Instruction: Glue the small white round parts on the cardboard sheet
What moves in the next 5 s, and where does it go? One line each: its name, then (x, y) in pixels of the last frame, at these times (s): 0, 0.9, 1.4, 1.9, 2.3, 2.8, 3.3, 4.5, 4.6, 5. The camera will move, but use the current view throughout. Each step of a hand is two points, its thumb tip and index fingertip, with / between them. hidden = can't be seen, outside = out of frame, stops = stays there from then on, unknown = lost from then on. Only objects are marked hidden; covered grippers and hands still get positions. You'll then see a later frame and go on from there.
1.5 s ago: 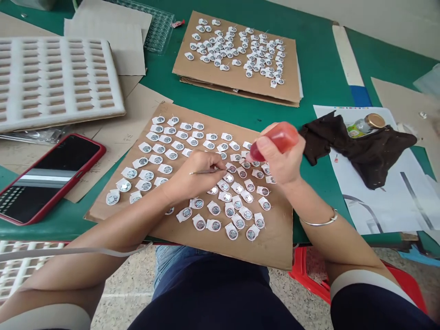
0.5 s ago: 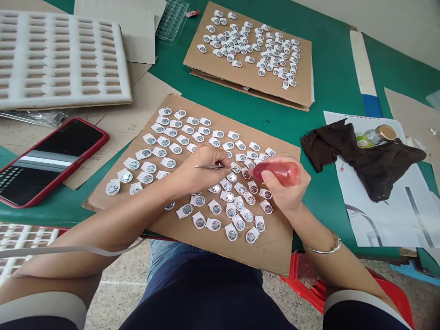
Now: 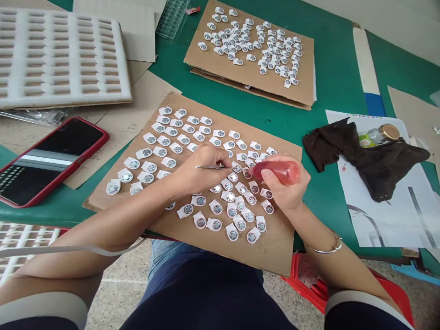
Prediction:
red glue squeeze bottle: (276, 171) (275, 173) (274, 172) (274, 172) (272, 173) (271, 173) (363, 121) (327, 138) (326, 138) (300, 144)
metal tweezers with yellow end: (213, 167) (213, 167) (213, 167) (213, 165) (213, 165) (213, 165) (199, 150) (234, 174) (236, 175) (241, 190)
left hand: (228, 170)/(232, 173) (227, 170)/(232, 172) (227, 170)/(231, 172) (227, 170)/(231, 172) (227, 170)/(231, 172) (228, 170)/(231, 172) (226, 160)/(223, 159) (248, 170)/(252, 171) (249, 170)/(252, 173) (246, 178)/(246, 184)
right hand: (261, 171)/(269, 163) (260, 173)/(267, 165) (261, 172)/(266, 165) (260, 172)/(265, 164) (258, 174)/(264, 164) (255, 177)/(261, 166) (382, 108)/(345, 122) (328, 125)/(317, 140) (327, 125)/(318, 139) (291, 137)/(288, 142)

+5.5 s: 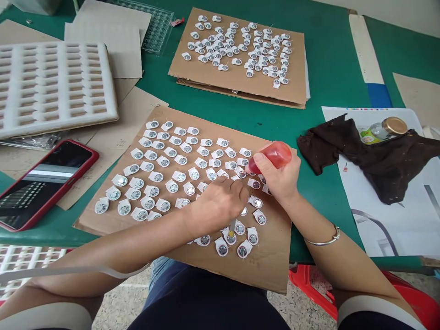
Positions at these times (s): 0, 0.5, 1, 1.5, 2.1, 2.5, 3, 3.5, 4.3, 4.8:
metal tweezers with yellow end: (234, 220) (234, 220) (233, 218) (233, 217) (232, 214) (227, 204) (229, 204) (232, 204) (239, 239) (102, 111)
left hand: (235, 194)/(238, 199) (233, 195)/(237, 202) (234, 194)/(238, 200) (231, 194)/(237, 200) (231, 194)/(234, 199) (231, 191)/(234, 195) (231, 192)/(234, 196) (227, 195)/(233, 196) (248, 210)/(242, 206) (105, 111)/(109, 125)

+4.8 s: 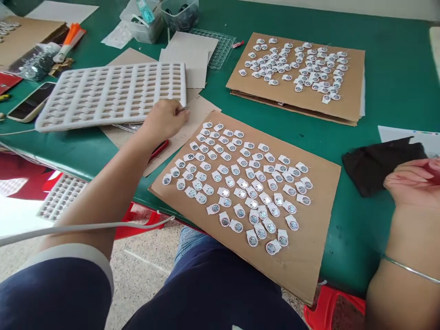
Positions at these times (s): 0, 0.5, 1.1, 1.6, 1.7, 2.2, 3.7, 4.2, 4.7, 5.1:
red glue squeeze bottle: hidden outside outside (425, 165) (413, 165) (400, 166) (425, 164) outside (437, 163) (424, 163)
metal tweezers with yellow end: (183, 109) (183, 118) (184, 126) (184, 126) (184, 126) (184, 126) (184, 126) (184, 126) (186, 122) (188, 119)
small white round part: (263, 147) (263, 147) (269, 149) (257, 134) (253, 129) (247, 129) (268, 147) stops
left hand: (190, 109)/(185, 120) (212, 123)/(212, 121) (270, 157)/(272, 154) (262, 135)/(258, 134) (257, 129)/(255, 129) (249, 128)/(249, 128) (269, 146)/(266, 148) (261, 141)/(260, 141) unknown

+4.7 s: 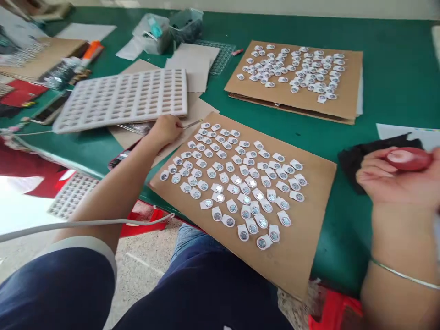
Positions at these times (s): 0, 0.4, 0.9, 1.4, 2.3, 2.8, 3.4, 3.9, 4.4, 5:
red glue squeeze bottle: (422, 158) (409, 157) (398, 157) (352, 163) (350, 164) (387, 160) (321, 172) (307, 173) stops
metal tweezers with yellow end: (184, 124) (186, 121) (228, 132) (254, 165) (252, 162) (252, 164) (255, 161) stops

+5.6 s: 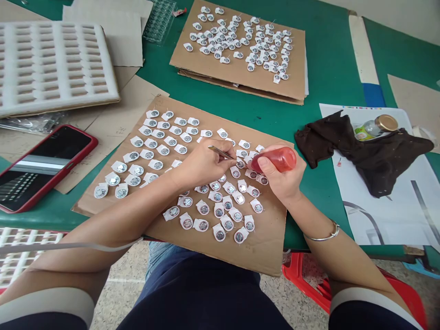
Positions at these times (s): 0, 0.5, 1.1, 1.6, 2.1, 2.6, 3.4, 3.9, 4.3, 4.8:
red glue squeeze bottle: (274, 160) (274, 160) (275, 159) (275, 159) (332, 133) (349, 131) (356, 129) (352, 130) (333, 135) (327, 135)
metal tweezers with yellow end: (223, 153) (223, 153) (224, 154) (223, 154) (217, 157) (212, 112) (244, 153) (238, 135) (208, 118) (203, 116)
left hand: (235, 161)/(237, 162) (235, 161)/(237, 163) (235, 161)/(237, 164) (235, 162)/(236, 163) (235, 163)/(237, 161) (229, 126)/(227, 146) (237, 161)/(235, 159) (236, 151)/(232, 151) (219, 136)/(217, 136) (216, 133)/(217, 133)
right hand: (259, 160)/(264, 158) (259, 159)/(265, 156) (261, 157)/(266, 155) (259, 158)/(266, 156) (364, 116)/(332, 130) (375, 118)/(352, 127) (386, 115)/(358, 127) (377, 118)/(354, 127) (356, 122)/(333, 129) (348, 124)/(327, 132)

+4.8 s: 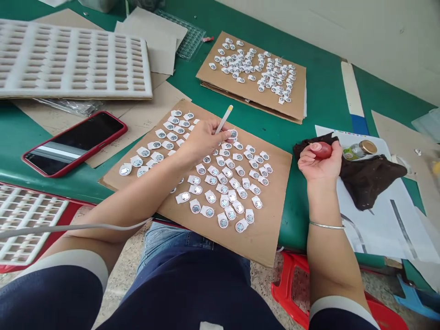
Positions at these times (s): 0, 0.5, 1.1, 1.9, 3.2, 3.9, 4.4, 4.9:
red glue squeeze bottle: (320, 149) (317, 152) (316, 151) (317, 151) (315, 151) (314, 149) (330, 146) (305, 151)
metal tweezers with yellow end: (223, 119) (217, 119) (217, 120) (227, 134) (226, 135) (226, 136) (225, 133) (231, 135)
small white round part: (232, 134) (231, 133) (231, 135) (234, 137) (235, 137) (234, 137) (230, 145) (238, 146)
left hand: (232, 134)/(232, 134) (231, 131)/(230, 133) (229, 132)/(228, 133) (231, 145)/(230, 148) (229, 147)/(229, 148) (229, 146)/(228, 147) (228, 143)/(228, 145) (237, 147)/(237, 149)
right hand: (338, 142)/(321, 146) (334, 144)/(318, 148) (332, 144)/(317, 148) (332, 142)/(316, 146) (329, 142)/(314, 146) (330, 143)/(315, 144) (327, 143)/(328, 141) (293, 146)/(298, 137)

